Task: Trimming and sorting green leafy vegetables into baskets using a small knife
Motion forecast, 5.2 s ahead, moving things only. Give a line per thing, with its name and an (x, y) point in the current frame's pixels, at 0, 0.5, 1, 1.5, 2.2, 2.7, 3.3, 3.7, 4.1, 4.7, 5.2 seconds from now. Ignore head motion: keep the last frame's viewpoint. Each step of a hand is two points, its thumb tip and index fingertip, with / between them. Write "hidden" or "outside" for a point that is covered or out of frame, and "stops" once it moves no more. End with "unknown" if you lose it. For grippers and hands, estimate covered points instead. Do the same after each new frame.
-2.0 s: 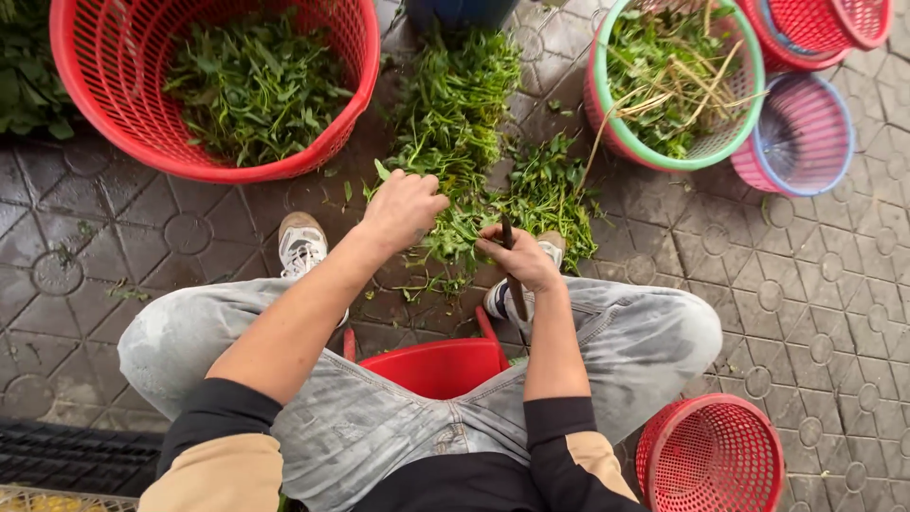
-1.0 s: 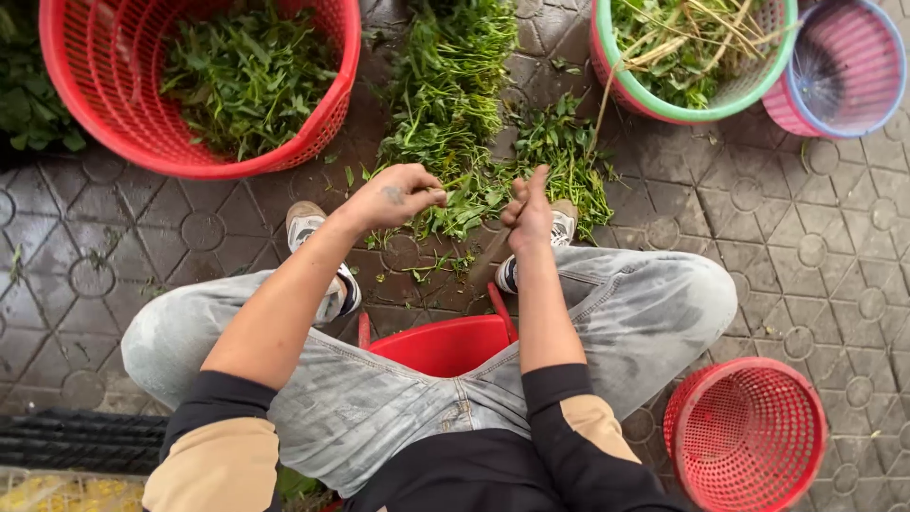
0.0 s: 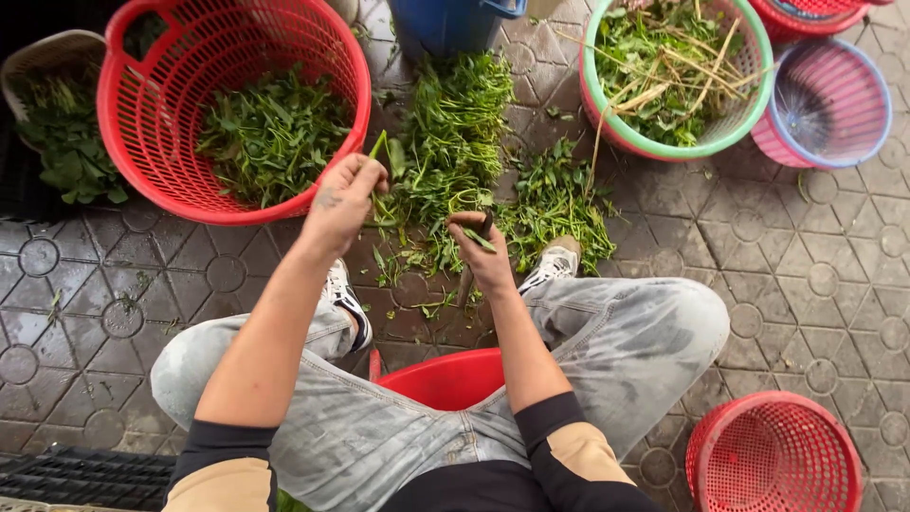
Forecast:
small dark knife: (473, 259) (492, 272) (482, 285) (540, 252) (484, 211) (518, 194) (502, 241) (490, 239) (484, 246) (500, 273) (490, 283)
bunch of green sprigs: (381, 159) (410, 196) (438, 220) (413, 215) (438, 187) hidden hidden hidden hidden hidden hidden
left hand: (386, 170)/(389, 180) (418, 193)/(413, 196) (441, 222)/(441, 223) (427, 205)/(426, 206) (440, 195)/(438, 205) unknown
right hand: (448, 231)/(449, 220) (513, 205)/(485, 205) (451, 229)/(451, 210) (608, 219)/(583, 218) (445, 207)/(440, 192) (514, 201)/(514, 194) (496, 246)/(500, 248) (476, 244)/(479, 250) (471, 247)/(477, 249) (473, 232)/(476, 230) (484, 216)/(468, 218)

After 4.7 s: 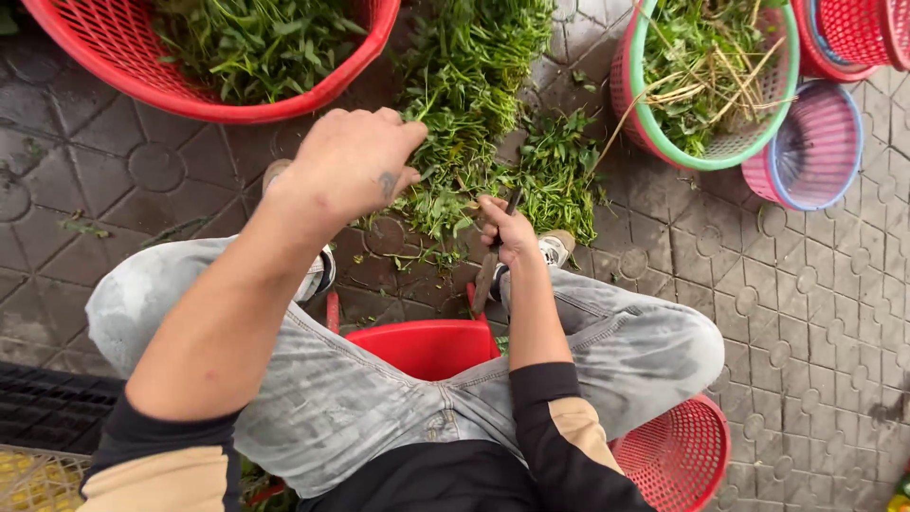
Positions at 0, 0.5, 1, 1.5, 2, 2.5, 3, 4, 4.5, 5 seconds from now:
small dark knife: (495, 252) (496, 268) (484, 263) (500, 253) (499, 259) (529, 229) (421, 251) (462, 183) (474, 204) (513, 218)
left hand: (416, 179)/(412, 145) (468, 200)/(461, 195) (466, 198)/(467, 196) (461, 181)/(467, 180) (458, 192)/(457, 194) (451, 212)/(464, 200) (363, 215)/(367, 148) (390, 209)/(393, 145) (385, 180)/(385, 117) (408, 171)/(391, 166)
right hand: (478, 201)/(480, 199) (514, 197)/(486, 190) (507, 185)/(499, 179) (468, 208)/(470, 201) (478, 211)/(476, 207) (580, 212)/(562, 220) (422, 236)/(420, 234) (456, 184)/(457, 182) (456, 197)/(459, 196) (492, 194)/(500, 189)

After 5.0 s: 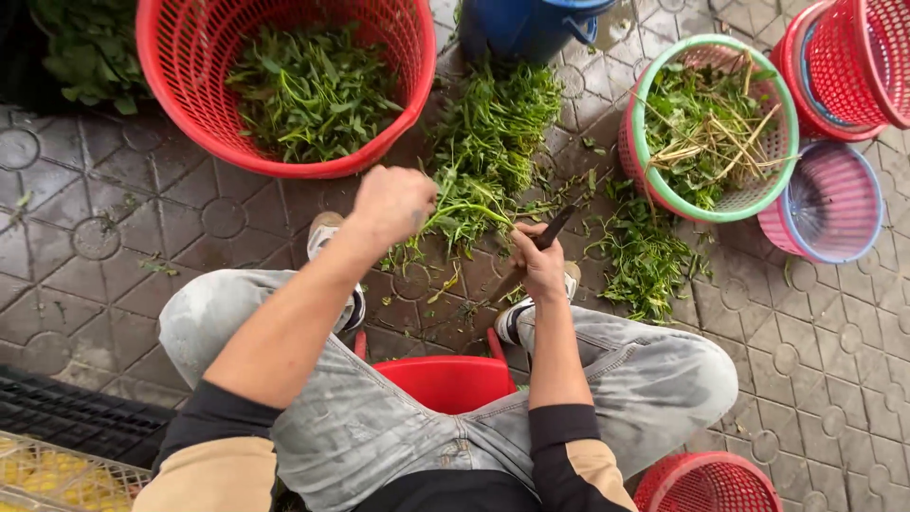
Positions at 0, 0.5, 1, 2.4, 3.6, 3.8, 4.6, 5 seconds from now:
small dark knife: (532, 255) (508, 273) (478, 275) (485, 253) (481, 290) (480, 283) (515, 262) (497, 296)
long leafy stem: (466, 210) (460, 173) (493, 220) hidden (465, 232) (458, 248) (462, 223) hidden
left hand: (436, 209)/(422, 205) (432, 195)/(426, 209) (464, 221)/(456, 232) (359, 120)/(336, 80) (454, 233)/(456, 230) (459, 237)/(463, 235) (450, 219)/(453, 219) (359, 121)/(333, 82)
right hand: (512, 232)/(520, 228) (548, 232)/(510, 226) (489, 226)/(474, 231) (465, 255)/(468, 256) (480, 227)/(476, 221) (499, 222)/(490, 219) (521, 217)/(510, 235) (510, 263)/(510, 265)

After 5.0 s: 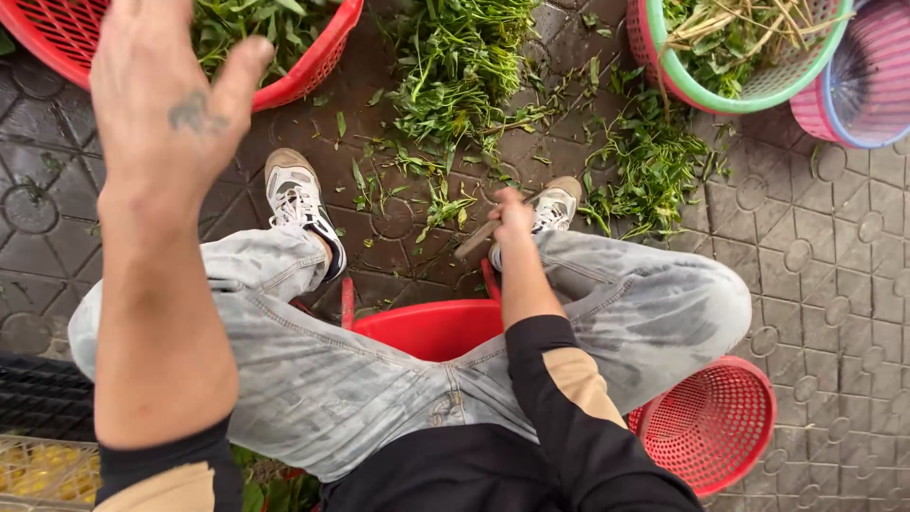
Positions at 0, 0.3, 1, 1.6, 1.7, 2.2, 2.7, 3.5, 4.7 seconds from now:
small dark knife: (491, 229) (468, 250) (485, 212) (473, 232) (467, 228) (479, 199) (486, 209) (496, 122) (454, 183)
handful of leafy greens: hidden hidden hidden hidden hidden hidden hidden (411, 53) (408, 150)
left hand: (266, 47)/outside (350, 175)/(342, 100) (453, 195)/(435, 172) (439, 176)/(433, 178) (445, 178)/(437, 181) (442, 190)/(438, 181) (453, 188)/(455, 155) (326, 170)/(312, 80) (347, 191)/(329, 115)
right hand: (503, 190)/(502, 193) (470, 197)/(470, 218) (480, 157)/(487, 164) (464, 166)/(465, 145) (476, 158)/(475, 145) (448, 181)/(458, 152) (498, 149)/(490, 154) (485, 109)/(498, 106) (448, 177)/(450, 168)

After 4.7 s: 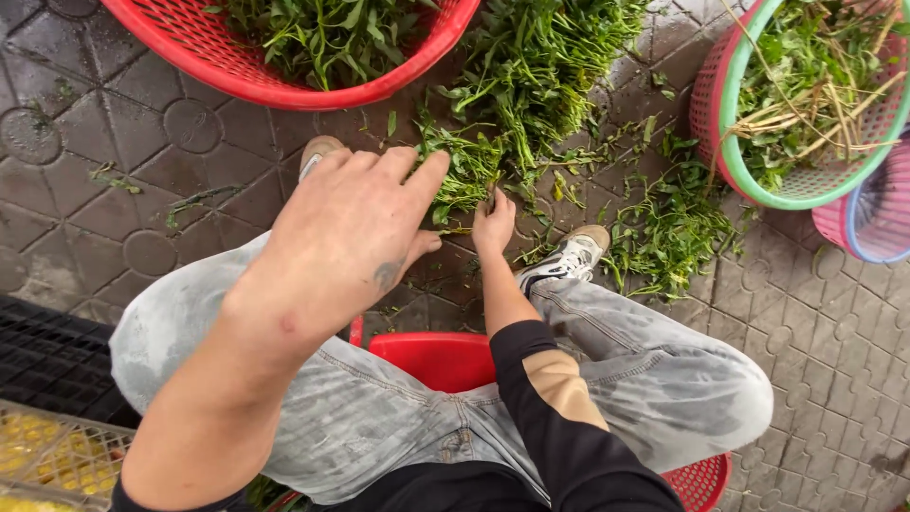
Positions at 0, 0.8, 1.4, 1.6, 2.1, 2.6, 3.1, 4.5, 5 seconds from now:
small dark knife: (491, 206) (523, 231) (559, 258) (542, 268) (561, 244) (469, 256) (481, 230) (546, 258) (517, 266)
handful of leafy greens: (462, 171) (443, 179) stops
leafy green stem: hidden hidden (532, 202) (529, 182) (486, 150) hidden hidden hidden hidden
left hand: (435, 242)/(440, 163) (451, 187)/(439, 156) (496, 211)/(488, 194) (495, 197)/(484, 196) (471, 171)/(453, 165) (421, 222)/(422, 131) (440, 231)/(448, 153) (495, 215)/(487, 194) (495, 208)/(484, 205)
right hand: (486, 200)/(489, 190) (545, 191)/(548, 194) (583, 208)/(569, 208) (608, 225)/(546, 196) (633, 212)/(600, 197) (475, 217)/(473, 209) (467, 207)/(470, 210) (562, 202)/(550, 217) (539, 203)/(526, 205)

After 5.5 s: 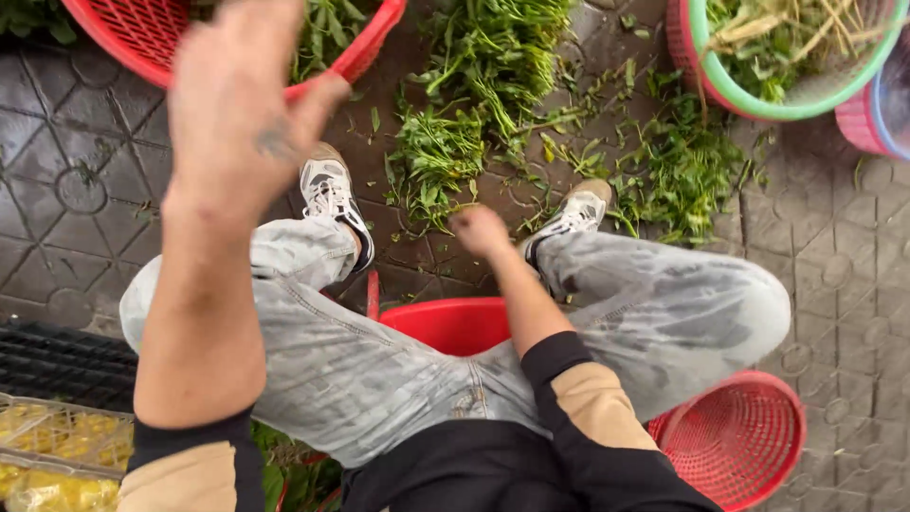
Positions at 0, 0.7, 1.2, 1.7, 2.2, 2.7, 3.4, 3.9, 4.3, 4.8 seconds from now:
small dark knife: (515, 200) (519, 179) (527, 222) (502, 215) (503, 223) (450, 172) (539, 199) (496, 229) (519, 216) (468, 169)
leafy green stem: hidden (479, 165) (492, 138) (479, 168) outside hidden hidden hidden hidden hidden
leafy green stem: hidden hidden hidden hidden hidden hidden (497, 147) (495, 153) (337, 4) hidden
left hand: (346, 84)/(304, 20) (431, 153)/(423, 132) (459, 154)/(454, 154) (472, 167)/(471, 175) (307, 28)/outside (359, 150)/(353, 65) (471, 150)/(462, 145) (473, 166)/(467, 169) (332, 44)/outside (382, 144)/(369, 78)
right hand: (459, 224)/(452, 219) (490, 178)/(490, 168) (564, 153)/(520, 150) (527, 145)/(524, 133) (491, 182)/(493, 175) (437, 172)/(444, 173) (514, 165)/(518, 152) (496, 155)/(496, 155) (529, 166)/(524, 169) (458, 175)/(466, 169)

